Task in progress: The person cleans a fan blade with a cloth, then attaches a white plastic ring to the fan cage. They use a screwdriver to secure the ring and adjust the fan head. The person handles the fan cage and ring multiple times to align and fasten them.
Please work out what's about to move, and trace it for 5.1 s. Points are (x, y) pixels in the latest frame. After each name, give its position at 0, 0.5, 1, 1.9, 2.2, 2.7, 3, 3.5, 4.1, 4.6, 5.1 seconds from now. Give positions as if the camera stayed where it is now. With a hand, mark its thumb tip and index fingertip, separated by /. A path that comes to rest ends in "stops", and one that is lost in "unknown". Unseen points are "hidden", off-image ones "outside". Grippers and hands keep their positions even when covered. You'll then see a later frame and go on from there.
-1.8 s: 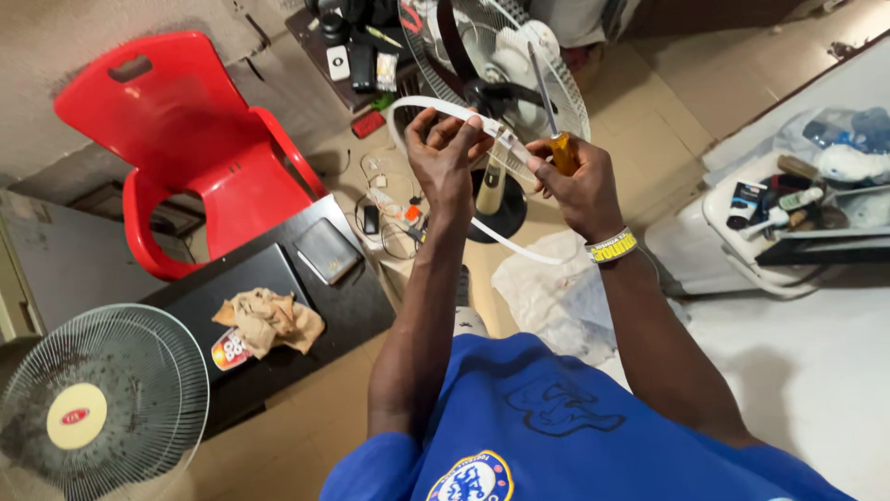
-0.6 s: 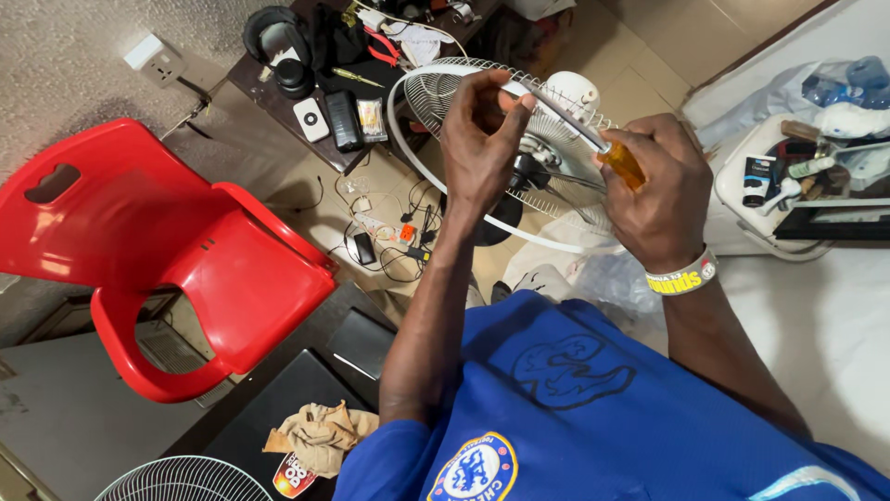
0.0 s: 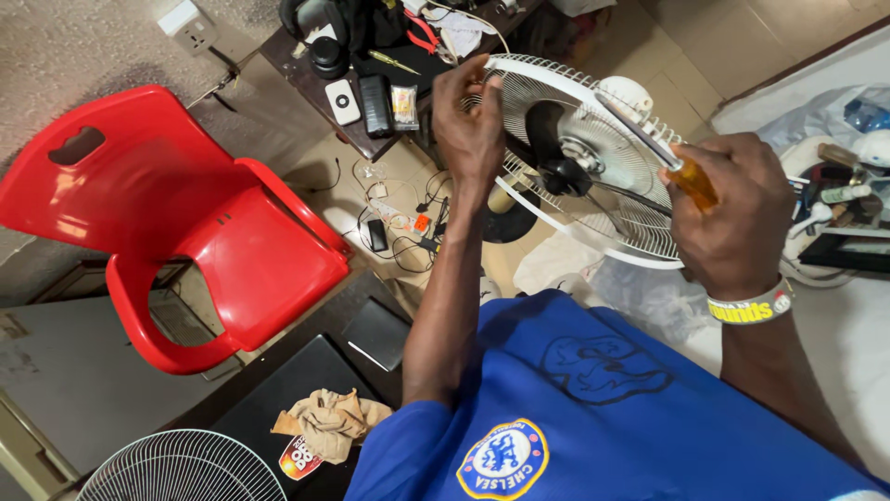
white plastic fan ring: (584, 160) (576, 157) (585, 167) (522, 190) (503, 186) (537, 187) (595, 170) (613, 164) (610, 160) (631, 157) (658, 152)
orange-handled screwdriver: (665, 157) (672, 161) (671, 184) (699, 292) (668, 293) (636, 261) (763, 262) (813, 234) (772, 248) stops
left hand: (497, 81)/(485, 62) (464, 81)/(468, 67) (461, 83)/(467, 71) (461, 82)/(462, 70) (455, 78)/(456, 67) (453, 89)/(455, 77) (456, 95)/(460, 74) (467, 82)/(470, 71) (471, 83)/(443, 58) (621, 120)/(618, 123) (657, 110)/(640, 114)
right hand: (673, 176)/(681, 155) (677, 175)/(685, 151) (696, 196)/(690, 156) (666, 269)/(665, 264) (637, 308)/(615, 280) (605, 297)/(599, 282) (727, 257)/(742, 240) (749, 231)/(776, 219) (734, 233)/(765, 223) (740, 240)/(769, 228) (737, 247)/(767, 237)

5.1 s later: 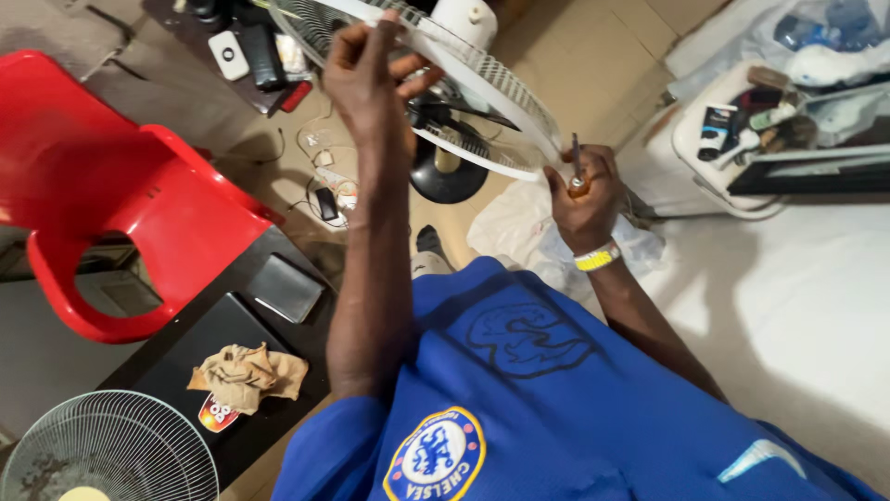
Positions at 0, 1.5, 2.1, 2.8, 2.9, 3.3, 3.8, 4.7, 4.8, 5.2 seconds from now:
white plastic fan ring: (424, 72) (460, 110) (453, 101) (461, 95) (460, 96) (460, 94) (449, 96) (449, 105) stops
orange-handled screwdriver: (577, 173) (591, 186) (560, 206) (554, 205) (554, 206) (553, 206) (557, 219) (551, 227) (550, 225) (543, 222)
left hand: (387, 22)/(386, 30) (429, 143)/(435, 144) (450, 157)/(449, 158) (457, 146)/(457, 145) (455, 148)/(456, 147) (457, 147)/(455, 146) (358, 109)/(343, 90) (335, 77)/(340, 78) (335, 79)/(338, 76) (325, 71)/(317, 48)
right hand: (547, 172)/(567, 158) (560, 196)/(563, 183) (539, 186)/(543, 184) (538, 188)/(540, 185) (538, 188)/(539, 186) (540, 186)/(542, 185) (544, 189)/(545, 186) (543, 195)/(547, 189) (544, 194)/(547, 191) (539, 193)/(541, 188)

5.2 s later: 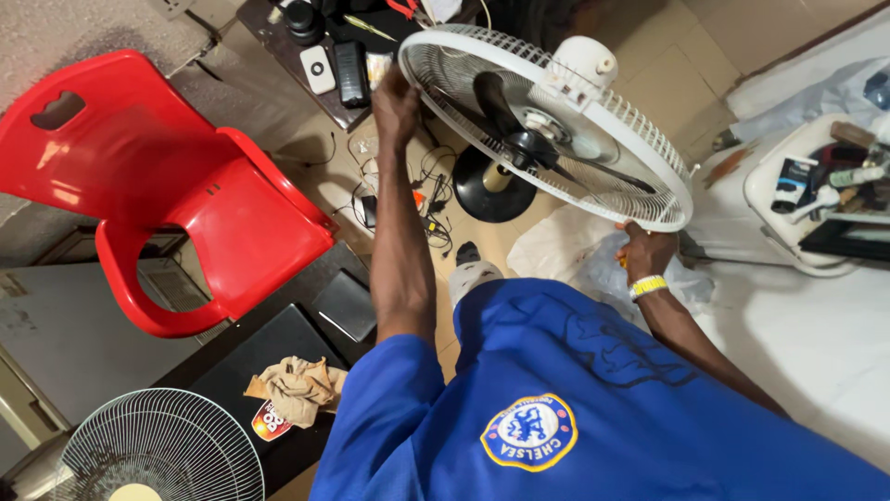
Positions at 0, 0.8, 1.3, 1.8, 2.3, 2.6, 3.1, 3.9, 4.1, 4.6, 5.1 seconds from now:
white plastic fan ring: (545, 128) (540, 128) (515, 122) (522, 116) (542, 120) (547, 117) (545, 117) (596, 76) stops
orange-handled screwdriver: (629, 253) (647, 235) (703, 232) (718, 218) (747, 229) (737, 223) (716, 214) (443, 400) (408, 446) (380, 458) (353, 418)
front wire fan grille with cream hub: (153, 462) (153, 462) (153, 462) (153, 462) (153, 462) (153, 462) (153, 462) (153, 462) (153, 462) (229, 457) (229, 480)
left hand: (415, 83)/(408, 59) (409, 43)/(414, 20) (403, 42)/(404, 13) (464, 101)/(454, 67) (668, 210)/(662, 189) (648, 244)/(639, 229) (601, 296)/(595, 284) (376, 412)/(373, 406) (314, 495)/(331, 493) outside outside
right hand: (627, 223)/(629, 218) (623, 219)/(631, 220) (655, 230)/(684, 208) (682, 214)/(712, 211) (699, 226)/(738, 216) (697, 225)/(730, 219) (685, 220)/(708, 216) (446, 427)/(456, 418) (415, 471)/(424, 459) (392, 480)/(402, 469) (352, 443)/(370, 433)

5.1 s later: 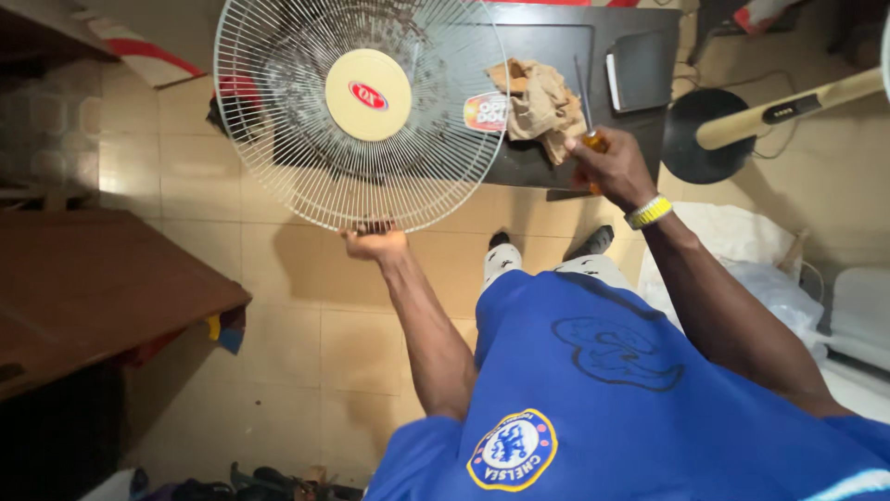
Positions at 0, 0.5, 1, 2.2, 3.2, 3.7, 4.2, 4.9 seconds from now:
white plastic fan ring: (884, 63) (884, 63) (884, 63) (884, 63) (884, 63) (884, 63) (884, 63) outside
orange-handled screwdriver: (590, 125) outside outside outside outside outside outside outside
front wire fan grille with cream hub: (366, 97) (749, 135) outside outside outside outside outside outside
left hand: (343, 229)/(353, 226) (447, 145)/(479, 132) (771, 64)/(791, 72) (875, 25)/(865, 61) outside (884, 2)/outside (882, 0)/outside (873, 9)/outside
right hand: (568, 144)/(574, 156) outside outside outside outside outside outside outside

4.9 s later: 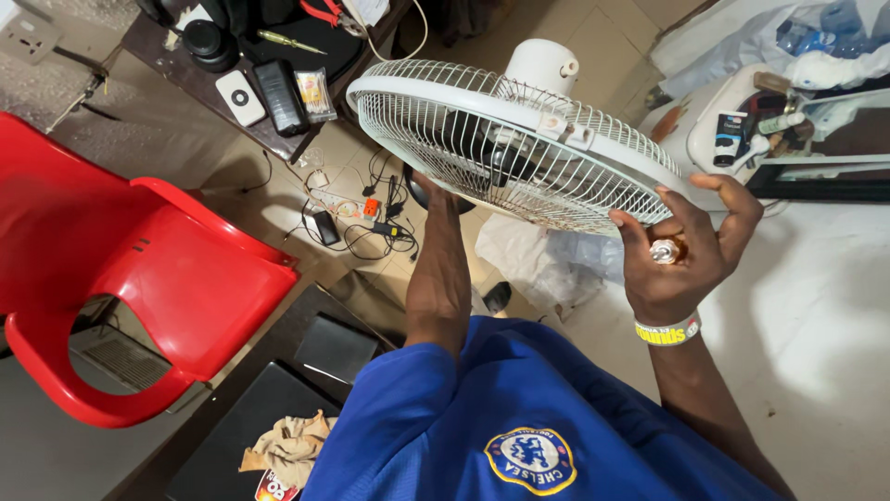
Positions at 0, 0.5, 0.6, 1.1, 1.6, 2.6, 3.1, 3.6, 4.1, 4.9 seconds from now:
orange-handled screwdriver: (665, 250) (656, 244) (655, 243) (656, 234) (656, 230) (653, 232) (652, 231) (647, 230) (645, 232) (632, 237)
right hand: (612, 213)/(661, 195) (610, 204)/(661, 189) (609, 206)/(661, 185) (616, 196)/(688, 171) (610, 197)/(681, 171) (610, 197)/(662, 192) (608, 192)/(677, 157) (600, 195)/(675, 166) (604, 198)/(670, 174) (591, 202)/(658, 181)

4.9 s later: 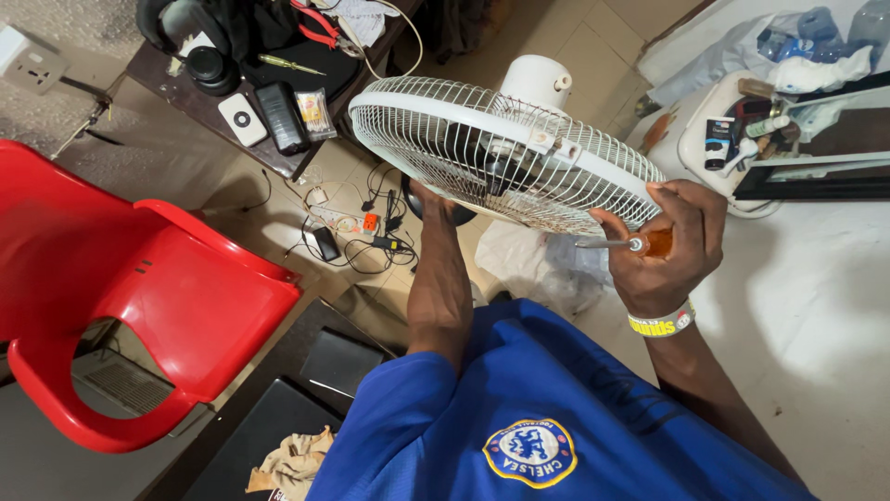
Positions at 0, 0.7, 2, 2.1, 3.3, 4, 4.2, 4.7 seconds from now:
white plastic fan ring: (509, 157) (512, 160) (511, 152) (513, 152) (495, 153) (482, 149) stops
orange-handled screwdriver: (630, 244) (626, 246) (604, 232) (608, 231) (659, 259) (654, 246) stops
front wire fan grille with cream hub: (498, 171) (496, 173) (480, 161) (478, 161) (464, 162) (458, 158) stops
left hand: (414, 162)/(430, 147) (413, 162)/(430, 150) (452, 175)/(475, 158) (455, 174)/(474, 156) (452, 187)/(478, 168) stops
right hand: (589, 209)/(653, 188) (586, 214)/(650, 189) (577, 202)/(643, 173) (577, 204)/(644, 170) (621, 246)/(652, 238) (610, 250)/(627, 237) (608, 253)/(622, 238) (620, 257)/(621, 242)

